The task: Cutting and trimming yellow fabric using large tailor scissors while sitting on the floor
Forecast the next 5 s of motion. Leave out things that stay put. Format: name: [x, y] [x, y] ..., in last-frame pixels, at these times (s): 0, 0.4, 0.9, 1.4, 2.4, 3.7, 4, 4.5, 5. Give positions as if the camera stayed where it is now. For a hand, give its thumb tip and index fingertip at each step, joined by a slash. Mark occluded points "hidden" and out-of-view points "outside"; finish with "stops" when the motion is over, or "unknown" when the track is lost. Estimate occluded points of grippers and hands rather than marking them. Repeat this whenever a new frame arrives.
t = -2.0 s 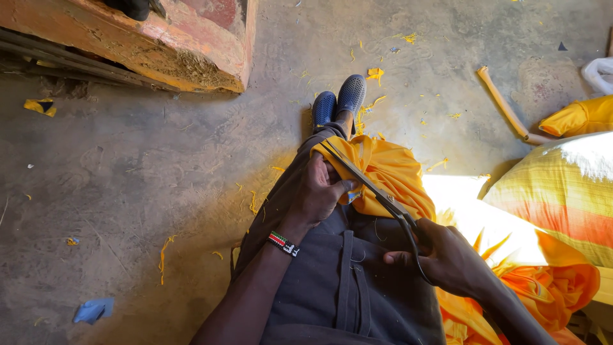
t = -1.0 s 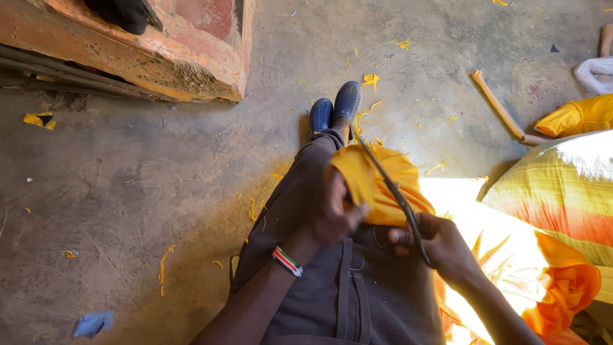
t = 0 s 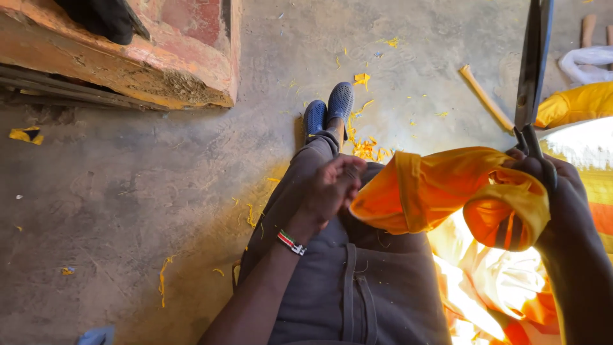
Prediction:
large tailor scissors: [528, 101] [501, 104] [401, 118] [324, 165] [323, 169] [369, 188] [373, 180] [364, 181] [360, 194]
yellow fabric garment: [450, 192] [444, 192] [384, 189] [352, 193] [352, 194] [339, 211] stops
left hand: [358, 164]/[365, 165] [377, 178]/[378, 167] [366, 166]/[368, 164] [292, 185]/[298, 175] [281, 191]/[287, 197] [272, 199]/[275, 195] [268, 197]/[272, 190] [271, 189]/[273, 189] [272, 193]/[273, 193]
right hand: [517, 165]/[518, 166] [495, 163]/[492, 161] [395, 183]/[404, 174] [345, 213]/[346, 204] [343, 217]/[345, 207] [410, 225]/[428, 213] [419, 220]/[440, 200] [408, 214]/[429, 200] [405, 225]/[419, 213]

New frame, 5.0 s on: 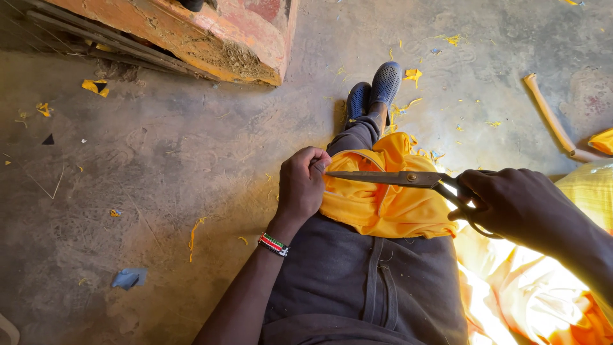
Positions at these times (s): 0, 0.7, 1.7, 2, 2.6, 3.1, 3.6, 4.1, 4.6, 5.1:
large tailor scissors: [411, 178] [400, 184] [439, 193] [442, 201] [430, 198] [412, 185] [410, 165] [402, 150] [402, 148] [408, 149]
yellow fabric garment: [388, 192] [377, 190] [398, 194] [395, 193] [394, 194] [392, 190] [373, 184] [367, 176] [366, 167] [369, 167]
left hand: [325, 163]/[326, 163] [279, 152]/[283, 151] [346, 154]/[349, 153] [323, 135]/[327, 135] [342, 141]/[346, 141] [304, 164]/[286, 156] [309, 157]/[313, 142] [359, 178]/[374, 158] [358, 165]/[361, 167] [363, 165]/[359, 156]
right hand: [455, 216]/[471, 206] [422, 232]/[454, 227] [453, 246]/[488, 243] [458, 252]/[496, 247] [458, 242]/[491, 241] [424, 234]/[435, 219] [403, 229]/[410, 222] [398, 193]/[410, 189] [400, 185]/[411, 189] [405, 186]/[418, 189]

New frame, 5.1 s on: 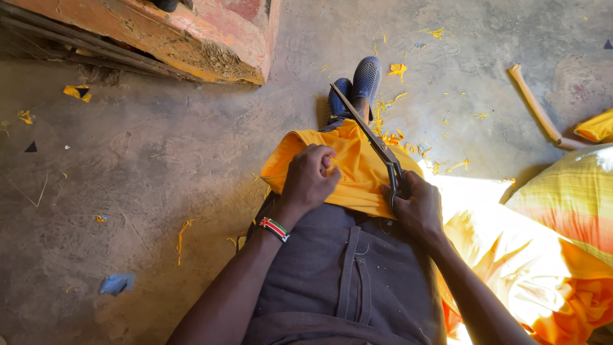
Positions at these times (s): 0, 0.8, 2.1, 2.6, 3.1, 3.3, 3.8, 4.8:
large tailor scissors: [383, 150] [410, 190] [395, 193] [386, 191] [394, 180] [389, 177] [475, 161] [437, 162]
yellow fabric garment: [347, 171] [351, 180] [351, 181] [351, 180] [347, 178] [353, 177] [403, 162] [388, 170]
left hand: [336, 169]/[333, 160] [321, 159]/[323, 163] [322, 163]/[325, 164] [324, 156]/[324, 162] [251, 152]/[259, 182] [301, 188]/[299, 183] [408, 232]/[391, 183] [346, 165]/[352, 161]
right hand: [382, 188]/[395, 190] [427, 232]/[452, 236] [430, 239]/[434, 215] [418, 233]/[426, 219] [416, 233]/[421, 214] [412, 227]/[416, 211] [464, 219]/[473, 223] [409, 213]/[425, 210]

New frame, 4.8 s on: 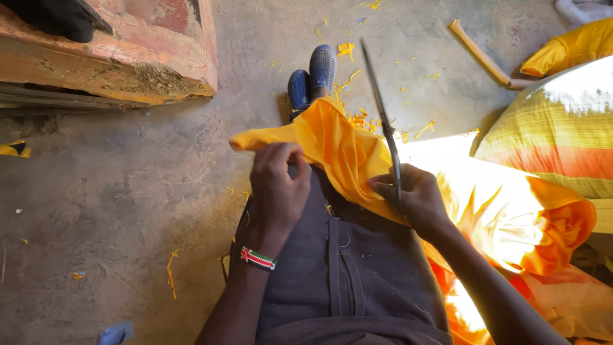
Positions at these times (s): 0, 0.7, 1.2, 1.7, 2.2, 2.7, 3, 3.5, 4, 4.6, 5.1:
large tailor scissors: [389, 134] [360, 142] [359, 146] [358, 148] [362, 148] [363, 149] [363, 147] [360, 147] [360, 147] [380, 192] [355, 193]
yellow fabric garment: [345, 153] [323, 149] [321, 150] [322, 153] [326, 156] [331, 158] stops
left hand: [299, 159]/[303, 153] [261, 161]/[260, 174] [272, 162]/[269, 172] [276, 154]/[279, 164] [281, 173]/[281, 165] [299, 197]/[305, 188] [293, 178]/[294, 187] [290, 192]/[295, 189] [295, 185]/[285, 173] [278, 178]/[276, 181] [282, 183]/[279, 183]
right hand: [373, 190]/[388, 183] [359, 193]/[368, 193] [358, 193]/[368, 196] [357, 195]/[366, 198] [360, 196]/[369, 197] [363, 197]/[374, 198] [363, 196]/[372, 194] [362, 194]/[371, 192] [361, 191]/[373, 191] [405, 243]/[428, 236] [383, 235]/[402, 215]

